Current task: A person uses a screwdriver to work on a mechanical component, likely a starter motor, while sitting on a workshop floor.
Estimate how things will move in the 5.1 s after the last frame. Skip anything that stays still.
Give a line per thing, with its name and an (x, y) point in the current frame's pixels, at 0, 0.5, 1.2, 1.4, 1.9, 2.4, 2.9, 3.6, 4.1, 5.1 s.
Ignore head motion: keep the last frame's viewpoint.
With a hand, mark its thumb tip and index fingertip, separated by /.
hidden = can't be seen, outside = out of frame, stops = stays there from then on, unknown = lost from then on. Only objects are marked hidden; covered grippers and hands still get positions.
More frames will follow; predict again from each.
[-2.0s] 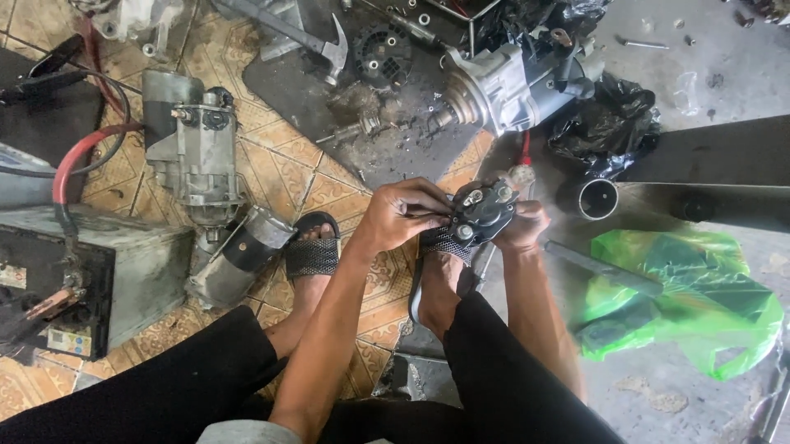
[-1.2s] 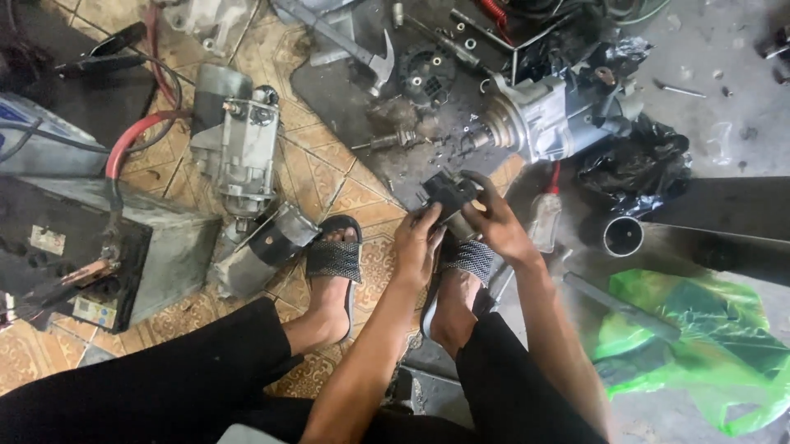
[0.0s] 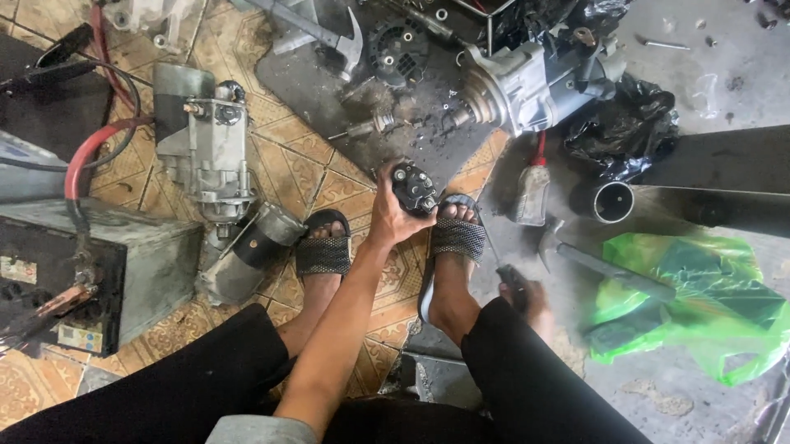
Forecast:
black-handled screwdriver: (506, 274) (492, 172) (440, 152) (436, 149) (453, 141) (450, 137) (458, 139) hidden hidden (435, 147)
left hand: (438, 210)/(403, 160) (436, 213)/(409, 155) (436, 212)/(409, 157) (436, 212)/(409, 155) (436, 214)/(411, 156) (435, 216)/(418, 160) (432, 215)/(415, 161) (432, 215)/(415, 157) (435, 220)/(396, 151) (427, 221)/(411, 166)
right hand: (455, 215)/(442, 210) (498, 182)/(533, 161) (448, 173)/(475, 137) (445, 167)/(474, 133) (448, 153)/(483, 121) (449, 158)/(449, 123) (457, 154)/(468, 116) (437, 164)/(414, 123) (405, 155)/(433, 133) (451, 161)/(471, 130)

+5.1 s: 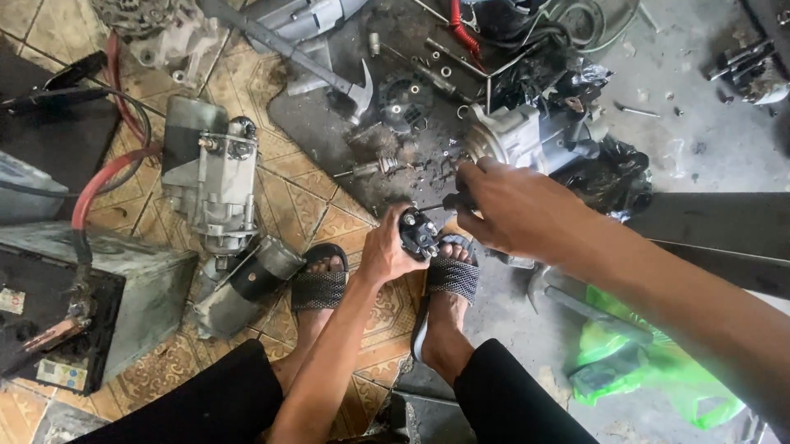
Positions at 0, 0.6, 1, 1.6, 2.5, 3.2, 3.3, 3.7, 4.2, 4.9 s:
starter solenoid with black cap: (417, 233) (419, 230) (416, 228) (415, 228) (415, 217) (413, 225) stops
black-handled screwdriver: (454, 202) (455, 198) (457, 188) (463, 184) (448, 192) (451, 203) (450, 204) (450, 202) (449, 200) hidden
left hand: (425, 259)/(412, 207) (430, 256)/(415, 200) (430, 251)/(412, 199) (432, 251)/(411, 196) (423, 242)/(407, 189) (422, 247)/(404, 196) (421, 247)/(403, 196) (419, 248)/(402, 197) (420, 248)/(403, 197) (432, 247)/(420, 194)
right hand: (461, 210)/(478, 182) (460, 201)/(476, 179) (461, 181)/(479, 172) (464, 173)/(482, 172) (473, 190)/(486, 207) (457, 198)/(478, 206) (452, 199)/(476, 206) (458, 195)/(476, 204) (454, 197)/(475, 204) (447, 222)/(461, 234)

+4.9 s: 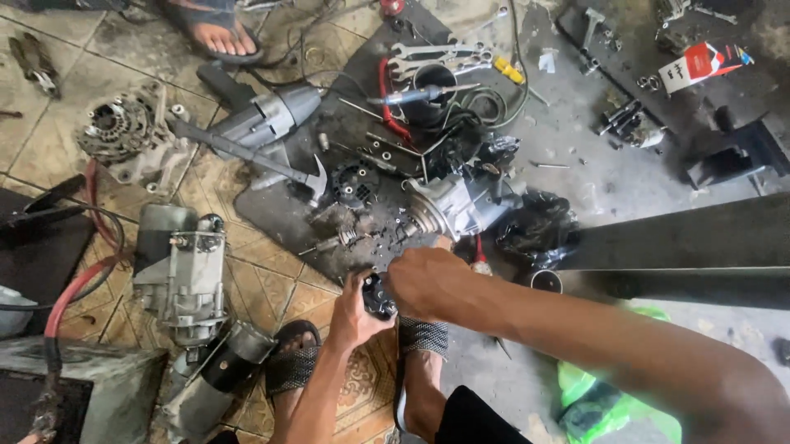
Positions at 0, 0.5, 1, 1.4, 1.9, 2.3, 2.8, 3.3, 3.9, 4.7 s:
right hand: (398, 288)/(413, 297) (373, 276)/(372, 251) (380, 314)/(369, 254) (376, 275)/(365, 240) (410, 300)/(372, 266) (399, 288)/(373, 244) (411, 290)/(361, 250) (387, 285)/(355, 251) (395, 293)/(361, 252) (436, 281)/(445, 257)

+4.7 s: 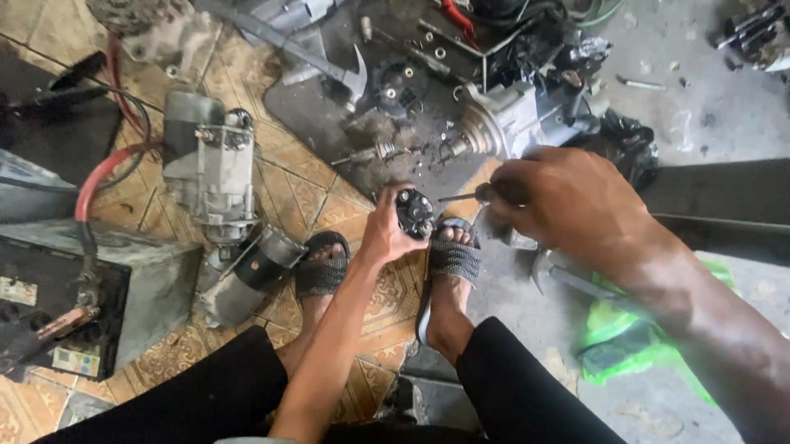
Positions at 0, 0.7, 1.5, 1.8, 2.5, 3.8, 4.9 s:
black-handled screwdriver: (491, 192) (477, 210) (474, 208) (474, 207) (480, 199) (466, 208) hidden
right hand: (490, 207)/(505, 181) (477, 223)/(484, 203) (474, 222)/(479, 201) (476, 219)/(478, 200) (488, 206)/(493, 191) (474, 218)/(469, 187) (464, 222)/(454, 193)

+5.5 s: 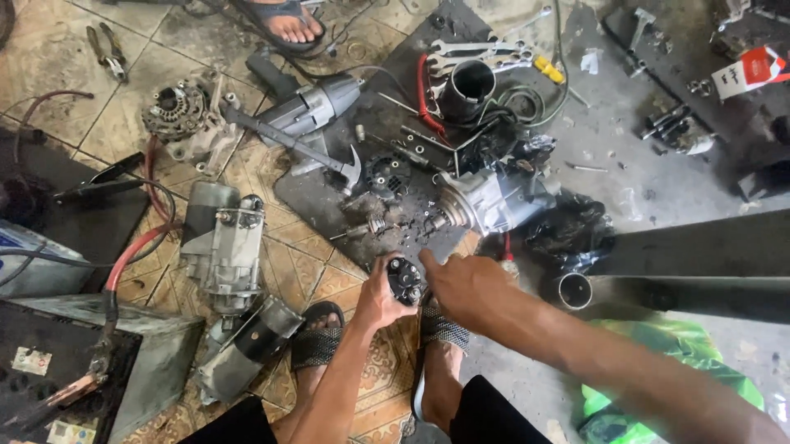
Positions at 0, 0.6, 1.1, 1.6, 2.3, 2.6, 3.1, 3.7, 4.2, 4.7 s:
black-handled screwdriver: hidden hidden hidden hidden hidden (421, 276) (430, 278) (414, 297) (414, 293) hidden
right hand: (446, 290)/(437, 259) (442, 291)/(424, 256) (439, 306)/(414, 258) (442, 293)/(419, 260) (442, 288)/(415, 252) (438, 290)/(422, 268) (433, 284)/(443, 272) (416, 309)/(425, 289) (409, 306)/(423, 288) (408, 299)/(401, 277)

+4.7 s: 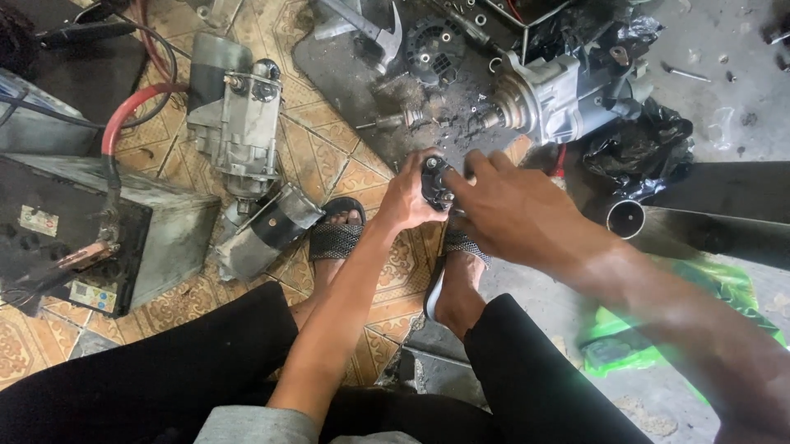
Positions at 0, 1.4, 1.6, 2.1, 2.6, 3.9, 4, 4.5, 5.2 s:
starter solenoid with black cap: (436, 183) (431, 176) (430, 176) (430, 176) (428, 177) (438, 192) (441, 191) (456, 172) (436, 179)
black-handled screwdriver: hidden hidden hidden hidden hidden (577, 272) (552, 281) (526, 307) (524, 294)
left hand: (447, 211)/(442, 150) (446, 211)/(438, 147) (442, 210)/(434, 148) (442, 208)/(437, 143) (435, 209)/(428, 145) (411, 169)/(445, 176) (412, 163)/(449, 177) (484, 200)/(441, 137) (464, 189)/(423, 156)
right hand: (465, 210)/(458, 183) (459, 198)/(444, 172) (448, 201)/(452, 155) (476, 203)/(444, 167) (463, 197)/(445, 154) (574, 294)/(581, 260) (556, 292)/(572, 268) (466, 224)/(464, 218) (482, 262)/(480, 257)

